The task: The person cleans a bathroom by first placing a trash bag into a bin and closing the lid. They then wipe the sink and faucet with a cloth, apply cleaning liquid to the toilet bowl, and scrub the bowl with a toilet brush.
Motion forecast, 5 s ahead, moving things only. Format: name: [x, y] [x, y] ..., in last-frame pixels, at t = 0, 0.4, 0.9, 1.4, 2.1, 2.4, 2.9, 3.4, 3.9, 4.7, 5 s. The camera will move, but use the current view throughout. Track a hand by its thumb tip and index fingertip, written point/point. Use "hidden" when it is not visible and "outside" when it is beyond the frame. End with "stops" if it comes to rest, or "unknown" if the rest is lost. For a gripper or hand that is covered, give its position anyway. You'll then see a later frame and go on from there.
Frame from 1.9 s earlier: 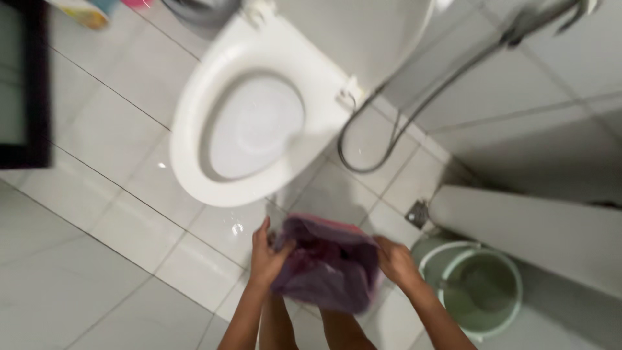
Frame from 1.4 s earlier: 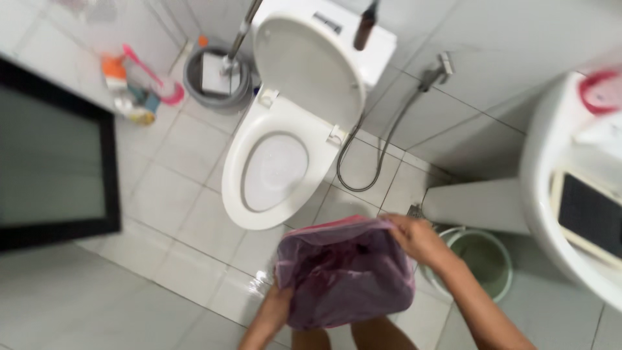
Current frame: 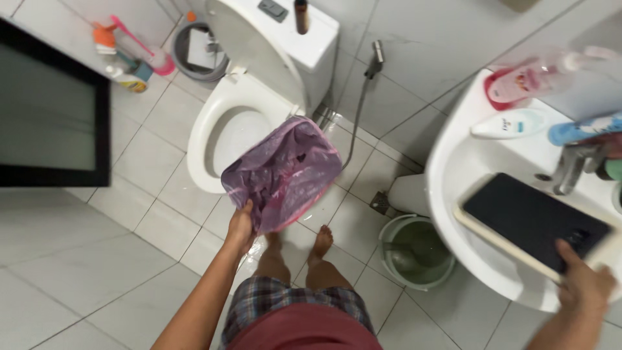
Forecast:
black trash bin with pink liner: [282, 175] [255, 158] [253, 157] [241, 153] [239, 151] [242, 151] [250, 160] [220, 184] [207, 208] [54, 217] [16, 177]
black bin lid with cream rim: [535, 224] [476, 214] [238, 153] [231, 153] [228, 148] [231, 150] [189, 151] [173, 178] [241, 140] [117, 138] [90, 113]
left hand: [249, 201]/[256, 200] [223, 178]/[225, 175] [203, 163]/[220, 170] [186, 161]/[215, 160] [201, 156]/[211, 162] [207, 158]/[212, 162] [171, 158]/[194, 164] [125, 199]/[181, 201] [197, 256]/[147, 223] [22, 271]/outside outside
right hand: [563, 240]/[568, 249] [515, 243]/[528, 245] [279, 151]/[282, 147] [286, 136]/[286, 138] [277, 136]/[285, 135] [282, 138]/[294, 131] [243, 159]/[244, 150] [238, 190]/[259, 151] [291, 117]/[282, 123] [171, 139]/[164, 143] [149, 121]/[140, 124]

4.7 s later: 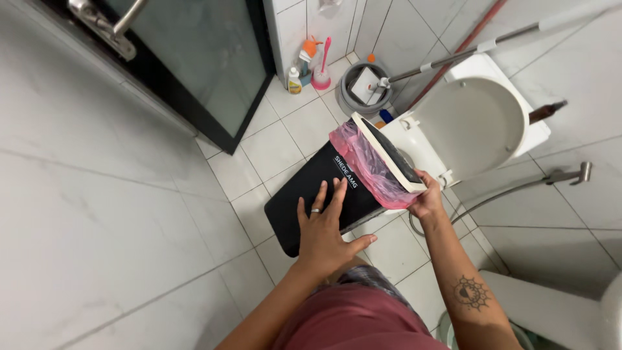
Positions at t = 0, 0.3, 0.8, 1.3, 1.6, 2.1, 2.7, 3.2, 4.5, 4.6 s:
black trash bin with pink liner: [330, 192] [310, 154] [293, 93] [333, 62] [354, 46] [369, 30] [358, 41] [352, 45] stops
black bin lid with cream rim: [389, 153] [369, 125] [346, 80] [365, 96] [375, 46] [367, 23] [365, 25] [360, 27] stops
left hand: [376, 241]/[342, 180] [363, 178]/[324, 125] [316, 93]/[291, 59] [334, 36]/[341, 15] [357, 25]/[365, 4] [369, 1]/outside [373, 8]/[366, 4] [357, 36]/[362, 22] [323, 90]/[325, 84] [319, 95]/[321, 89]
right hand: [416, 169]/[404, 168] [395, 146]/[381, 143] [376, 109]/[372, 96] [390, 104]/[374, 116] [389, 94]/[376, 101] [368, 54]/[365, 60] [354, 49]/[352, 55] [350, 51]/[350, 64] [350, 149]/[351, 155] [342, 163]/[343, 169]

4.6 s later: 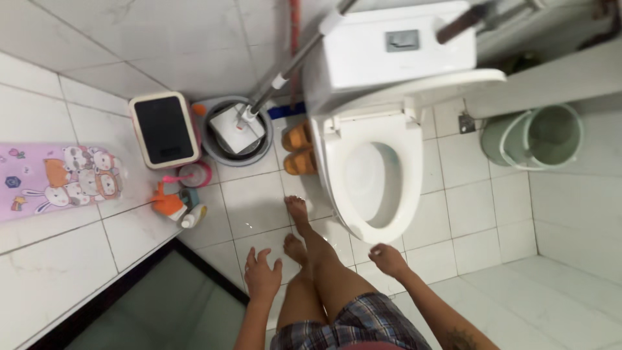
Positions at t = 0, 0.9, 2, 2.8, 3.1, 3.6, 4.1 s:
left hand: [280, 259]/[268, 248] [406, 281]/[396, 265] outside/[621, 46] [564, 116]/[546, 116] [516, 139]/[508, 138] [484, 143]/[474, 138] [495, 142]/[485, 140]
right hand: [370, 253]/[372, 249] [514, 287]/[511, 283] outside outside/[604, 154] [502, 152]/[499, 142] [451, 116]/[455, 102] [458, 134]/[460, 123]

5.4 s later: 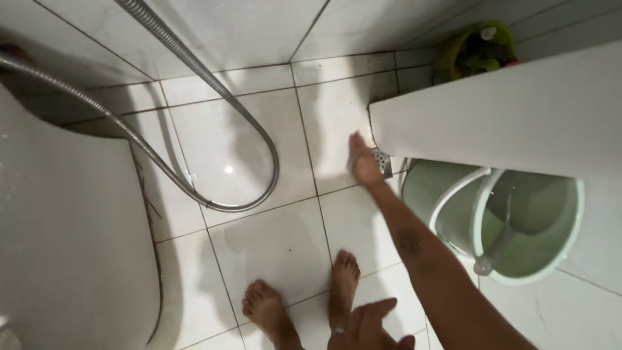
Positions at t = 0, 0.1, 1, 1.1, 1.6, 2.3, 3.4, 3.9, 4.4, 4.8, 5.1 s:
small dark clump of debris: hidden hidden hidden hidden [352, 209] hidden outside stops
left hand: [405, 327]/[384, 299] [405, 322]/[383, 301] [416, 340]/[390, 308] outside/[388, 318] outside/[376, 330] outside/[373, 333] outside unknown
right hand: [356, 151]/[353, 133] [356, 188]/[347, 168] [345, 194]/[347, 191] [340, 203]/[341, 199] [335, 212]/[348, 209] [320, 210]/[319, 206] unknown

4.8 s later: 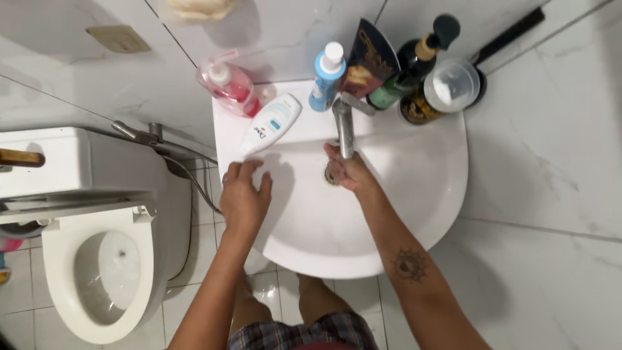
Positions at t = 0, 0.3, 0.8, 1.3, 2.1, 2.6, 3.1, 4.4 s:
black tail comb: [505, 39] [505, 39] [505, 39] [505, 39] [548, 36] [501, 111] [469, 162] [466, 54]
black and yellow container with clear cap: [439, 94] [439, 94] [439, 94] [439, 94] [445, 92] [445, 96] [460, 99] [465, 83]
dark pump bottle with green label: [404, 74] [404, 74] [404, 74] [404, 74] [404, 74] [404, 74] [404, 74] [422, 64]
dark conditioner tube: [367, 64] [367, 64] [367, 64] [367, 64] [367, 64] [367, 64] [367, 64] [386, 65]
left hand: [267, 178]/[260, 166] [283, 174]/[275, 159] [321, 177]/[315, 169] [349, 165]/[349, 167] [463, 138]/[432, 83] [466, 117]/[438, 74] [474, 122]/[449, 76] [392, 45]/[399, 35]
right hand: [329, 150]/[329, 154] [332, 153]/[332, 151] [339, 162]/[346, 165] [463, 125]/[497, 103] [529, 40]/[539, 49] [464, 108]/[466, 121] [460, 136]/[452, 148] [424, 48]/[444, 30]

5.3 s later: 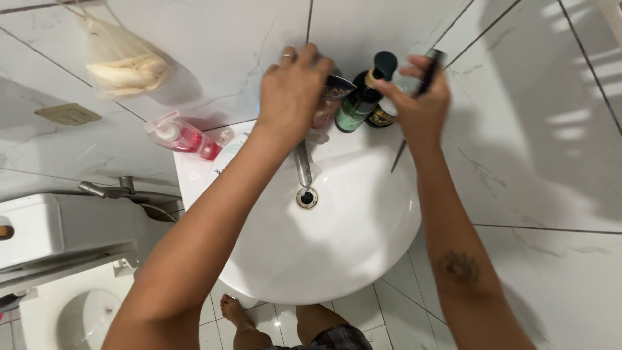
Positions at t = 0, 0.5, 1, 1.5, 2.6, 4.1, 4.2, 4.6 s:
black tail comb: [421, 97] [322, 135] [292, 102] [285, 94] [348, 204] hidden hidden hidden
white Dove bottle: [227, 158] [239, 155] [238, 162] [245, 117] [242, 123] stops
pink soap pump bottle: [187, 138] [187, 138] [187, 138] [187, 138] [192, 135] [202, 139] stops
left hand: [318, 104]/[326, 68] [255, 183]/[225, 149] [240, 186]/[213, 174] [243, 129]/[238, 107] [205, 162]/[145, 133] [348, 269]/[334, 241] [329, 276]/[313, 249] [236, 303]/[213, 289]
right hand: [378, 79]/[407, 60] [286, 138]/[301, 90] [265, 115]/[276, 104] [259, 108]/[275, 94] [334, 177]/[330, 180] unknown

